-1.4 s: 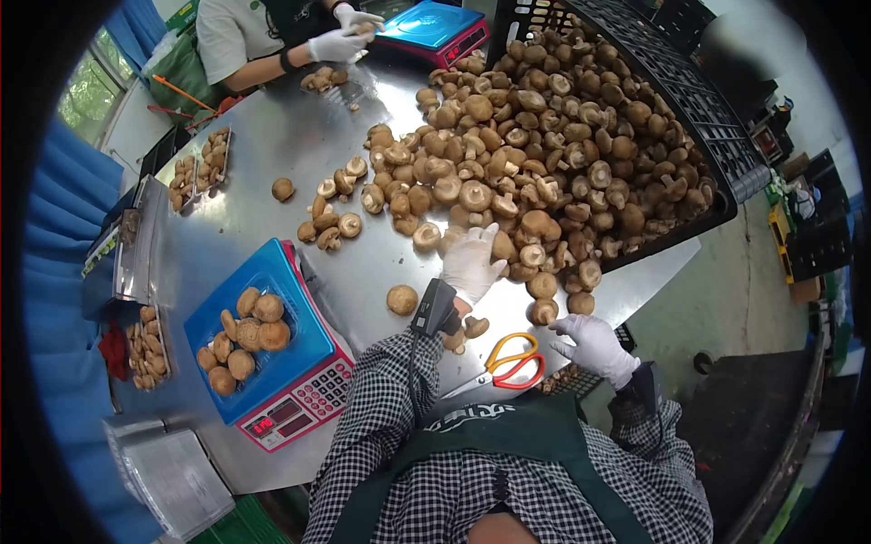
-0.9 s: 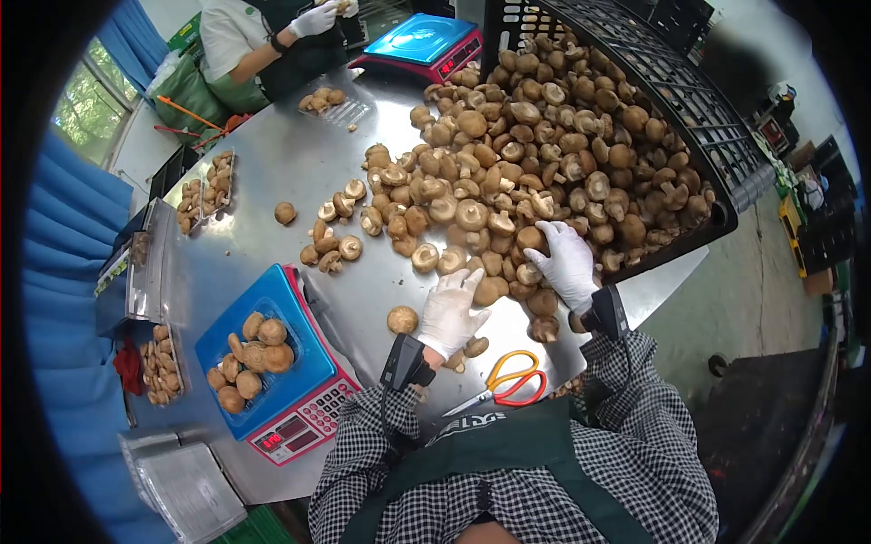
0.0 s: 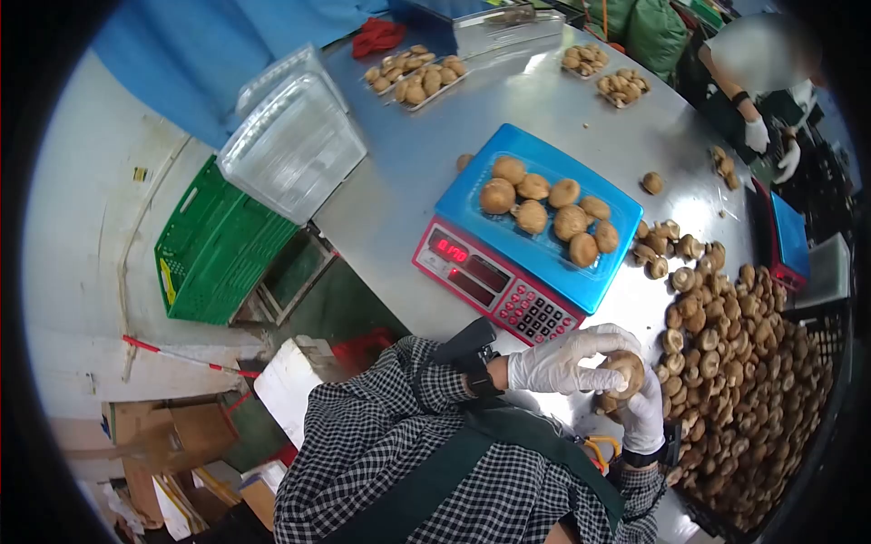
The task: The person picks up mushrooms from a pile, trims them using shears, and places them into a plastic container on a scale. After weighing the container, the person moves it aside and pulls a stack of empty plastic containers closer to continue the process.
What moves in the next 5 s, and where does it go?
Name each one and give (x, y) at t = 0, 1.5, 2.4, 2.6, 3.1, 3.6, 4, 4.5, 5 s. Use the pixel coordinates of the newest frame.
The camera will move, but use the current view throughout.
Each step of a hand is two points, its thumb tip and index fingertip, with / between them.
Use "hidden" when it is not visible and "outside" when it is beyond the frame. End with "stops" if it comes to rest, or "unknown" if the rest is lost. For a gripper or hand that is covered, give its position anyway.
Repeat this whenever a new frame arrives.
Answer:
clear plastic tray filled with mushrooms: (547, 212) (548, 211) (465, 74) (450, 72) (411, 72) (413, 76) (404, 67) stops
large brown mushroom: (621, 374) (495, 203) hidden hidden hidden hidden hidden hidden hidden
left hand: (618, 388)/(638, 361) (480, 181)/(476, 181) (400, 80)/(395, 82) (396, 82)/(392, 81) (370, 85)/(367, 84) (376, 89)/(372, 92) (379, 88)/(372, 92) (382, 86)/(377, 76) (283, 122)/(280, 126)
right hand: (633, 399)/(616, 349) (614, 259)/(615, 260) (527, 60)/(530, 62) (503, 54)/(506, 56) (451, 48)/(454, 48) (450, 53)/(455, 49) (455, 63)/(459, 53) (529, 76)/(535, 73) (662, 277)/(652, 267)

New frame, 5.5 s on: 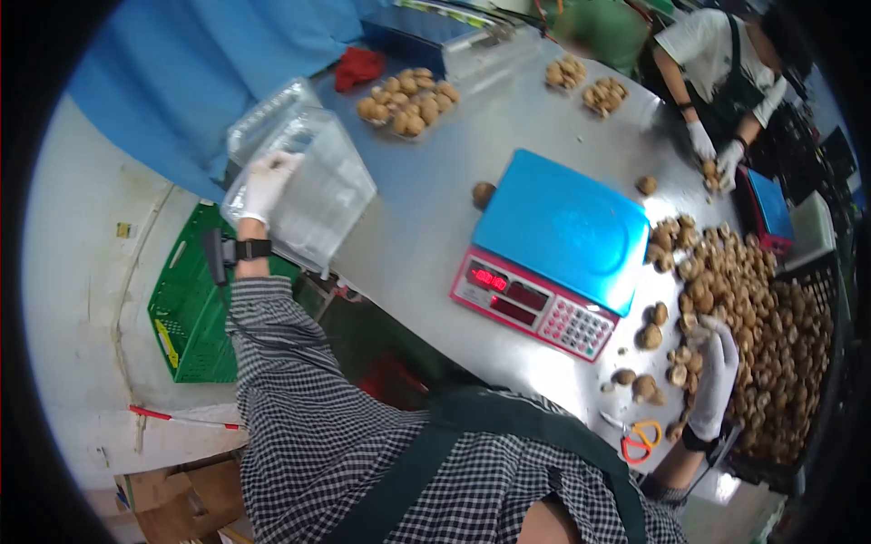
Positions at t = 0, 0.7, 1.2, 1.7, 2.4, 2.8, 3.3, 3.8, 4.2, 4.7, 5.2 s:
clear plastic tray: hidden hidden (283, 169) (279, 167) (461, 143) (557, 222) (576, 227) stops
round tan mushroom: (649, 336) (649, 336) (649, 336) (649, 336) (649, 336) (649, 336) (649, 336) (649, 336) (646, 330) (643, 322) (676, 356)
small brown mushroom: (657, 313) (657, 313) (657, 313) (657, 313) (657, 313) (657, 313) (657, 313) (659, 316) (655, 311) (653, 313) (690, 336)
dark brown mushroom: (483, 194) (483, 194) (483, 194) (509, 211) (569, 251) (647, 377) (672, 435) (678, 432) hidden hidden hidden
round brown mushroom: hidden hidden hidden hidden hidden hidden (684, 376) (684, 376) (692, 363) (701, 348) (694, 351)
left hand: (297, 159)/(295, 167) (299, 133)/(289, 139) (302, 151)/(296, 158) (303, 151)/(296, 155) (462, 141)/(455, 138) (596, 243)/(590, 242) (657, 332)/(667, 313) (654, 350)/(669, 313) (657, 339)/(667, 306) (658, 321)/(663, 303) (701, 330)/(700, 327)
right hand: (713, 333)/(702, 322) (675, 314)/(666, 306) (570, 233)/(565, 225) (475, 202)/(481, 188) (566, 250)/(560, 240) (651, 377)/(644, 362) (672, 429)/(666, 422) (675, 427)/(669, 422) (691, 355)/(702, 347) (703, 341)/(703, 340) (710, 361)/(712, 340)

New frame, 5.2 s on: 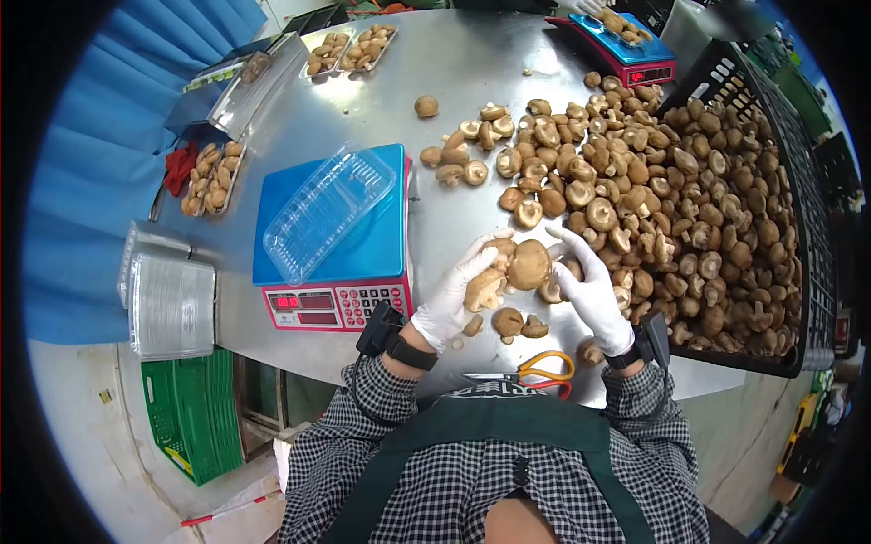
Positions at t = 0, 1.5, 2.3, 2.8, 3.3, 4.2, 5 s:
round tan mushroom: (483, 288) (316, 211) stops
small brown mushroom: (498, 253) (324, 182) stops
dark brown mushroom: hidden (382, 167) (347, 201) (353, 196) stops
round brown mushroom: (528, 264) (355, 170) stops
oval brown mushroom: hidden hidden hidden (523, 210) (532, 210) (501, 242) hidden
left hand: (489, 245)/(510, 234) (326, 209)/(302, 167) (325, 222)/(311, 193) (363, 237)/(353, 200) (529, 228)/(532, 196) (512, 239)/(510, 235) (533, 201)/(534, 185)
right hand: (550, 270)/(545, 240) (359, 182)/(357, 147) (349, 215)/(346, 181) (534, 198)/(531, 176) (570, 232)/(576, 219) (565, 210)/(579, 189) (562, 268)/(566, 241)

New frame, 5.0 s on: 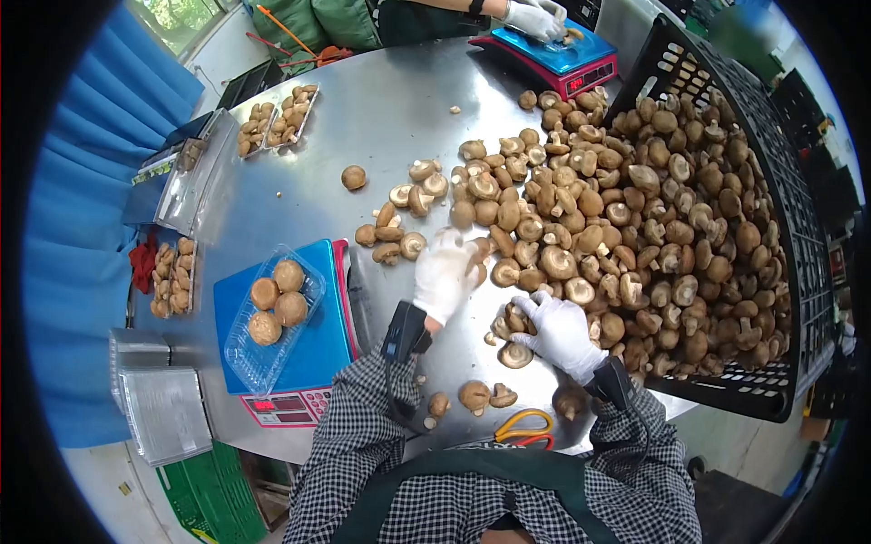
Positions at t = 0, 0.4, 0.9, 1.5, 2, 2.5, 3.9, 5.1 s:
oval brown mushroom: hidden hidden hidden (264, 371) (250, 363) (240, 357) stops
oval brown mushroom: (463, 215) (476, 218) (496, 222) (276, 348) (248, 333) (243, 337) stops
large brown mushroom with white stem: (521, 318) (510, 328) (504, 342) (470, 336) (248, 359) (258, 352) (258, 352) (381, 378)
left hand: (476, 268)/(474, 251) (508, 238)/(497, 199) (490, 230)/(502, 224) (289, 377)/(264, 345) (252, 353)/(233, 338) (252, 357)/(222, 325) (256, 367)/(225, 338) (477, 475)/(487, 439)
right hand: (518, 334)/(519, 304) (513, 337)/(510, 309) (509, 362)/(494, 324) (471, 359)/(463, 309) (269, 375)/(238, 334) (284, 364)/(247, 332) (241, 318)/(234, 302) (386, 418)/(373, 357)

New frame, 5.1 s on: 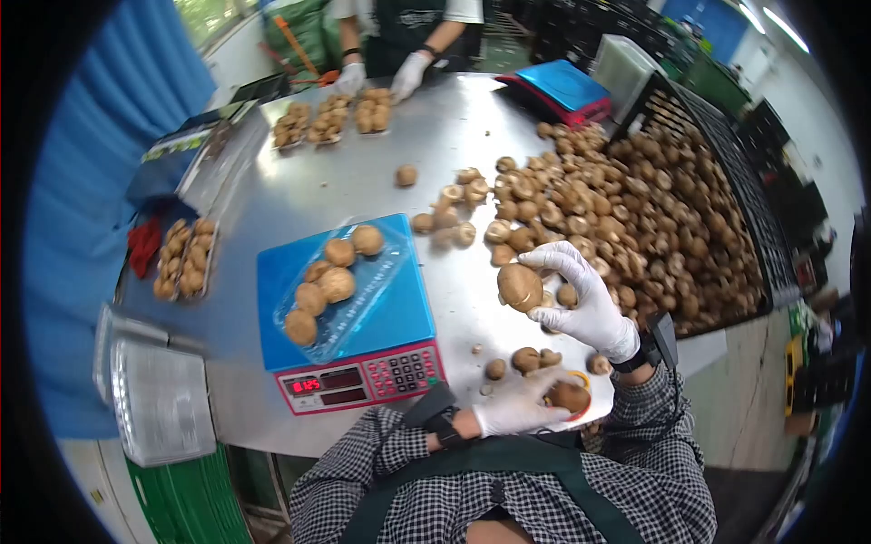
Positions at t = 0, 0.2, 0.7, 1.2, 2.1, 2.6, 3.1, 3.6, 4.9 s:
large brown mushroom with white stem: (519, 287) (585, 325) (621, 356) (604, 364) (659, 366) (653, 353) (651, 341) (645, 336) (542, 343)
left hand: (558, 409)/(562, 374) (580, 401)/(591, 378) (620, 354)/(611, 351) (613, 373)/(603, 357) (606, 301)/(604, 277) (667, 366)/(673, 321) (663, 357)/(647, 305) (649, 361)/(647, 312) (528, 323)/(545, 302)
right hand: (526, 320)/(525, 261) (586, 355)/(597, 303) (624, 378)/(639, 338) (612, 382)/(614, 343) (684, 357)/(662, 348) (675, 345)/(647, 341) (662, 352)/(658, 320) (655, 360)/(655, 312) (549, 374)/(565, 317)

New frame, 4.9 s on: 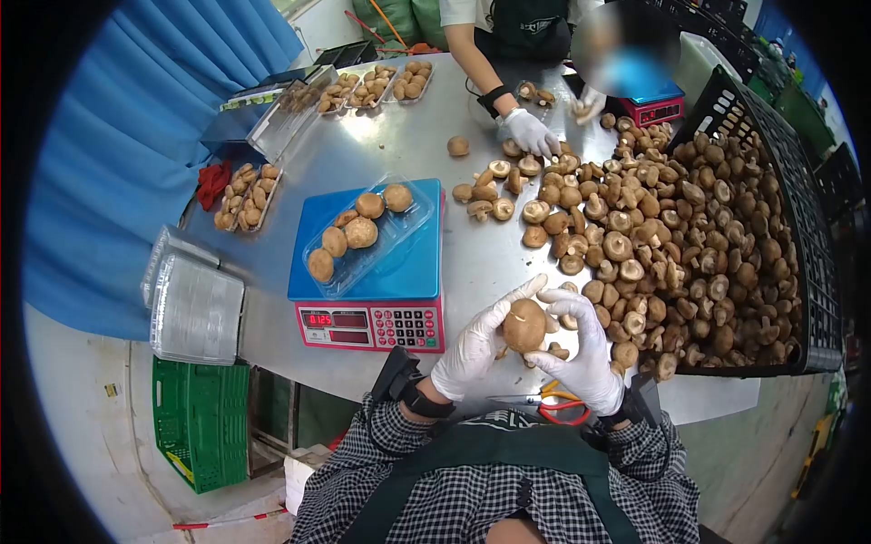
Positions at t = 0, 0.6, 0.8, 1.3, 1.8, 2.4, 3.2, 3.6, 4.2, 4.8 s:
small brown mushroom: (346, 219) (346, 219) (346, 219) (346, 219) (343, 219) (432, 244) (548, 281) (569, 281) hidden hidden
large brown mushroom with white stem: (524, 325) (529, 343) (538, 343) hidden hidden hidden hidden hidden hidden hidden
broad brown mushroom: hidden hidden hidden hidden hidden hidden hidden (637, 258) (661, 304) hidden
left hand: (507, 298)/(541, 284) (527, 335)/(555, 299) (525, 353)/(541, 306) (390, 256)/(385, 225) (343, 219)/(345, 207) (538, 366)/(553, 339) (552, 285)/(549, 268) (572, 270)/(581, 268) (605, 275)/(608, 248) (578, 266)/(584, 263)
right hand: (524, 361)/(551, 303) (525, 372)/(537, 314) (543, 378)/(551, 327) (609, 418)/(622, 396) (506, 364)/(507, 339) (549, 359)/(555, 328) (618, 277)/(631, 250) (653, 257)/(642, 247) (681, 294)/(662, 291) (627, 282)/(636, 271)

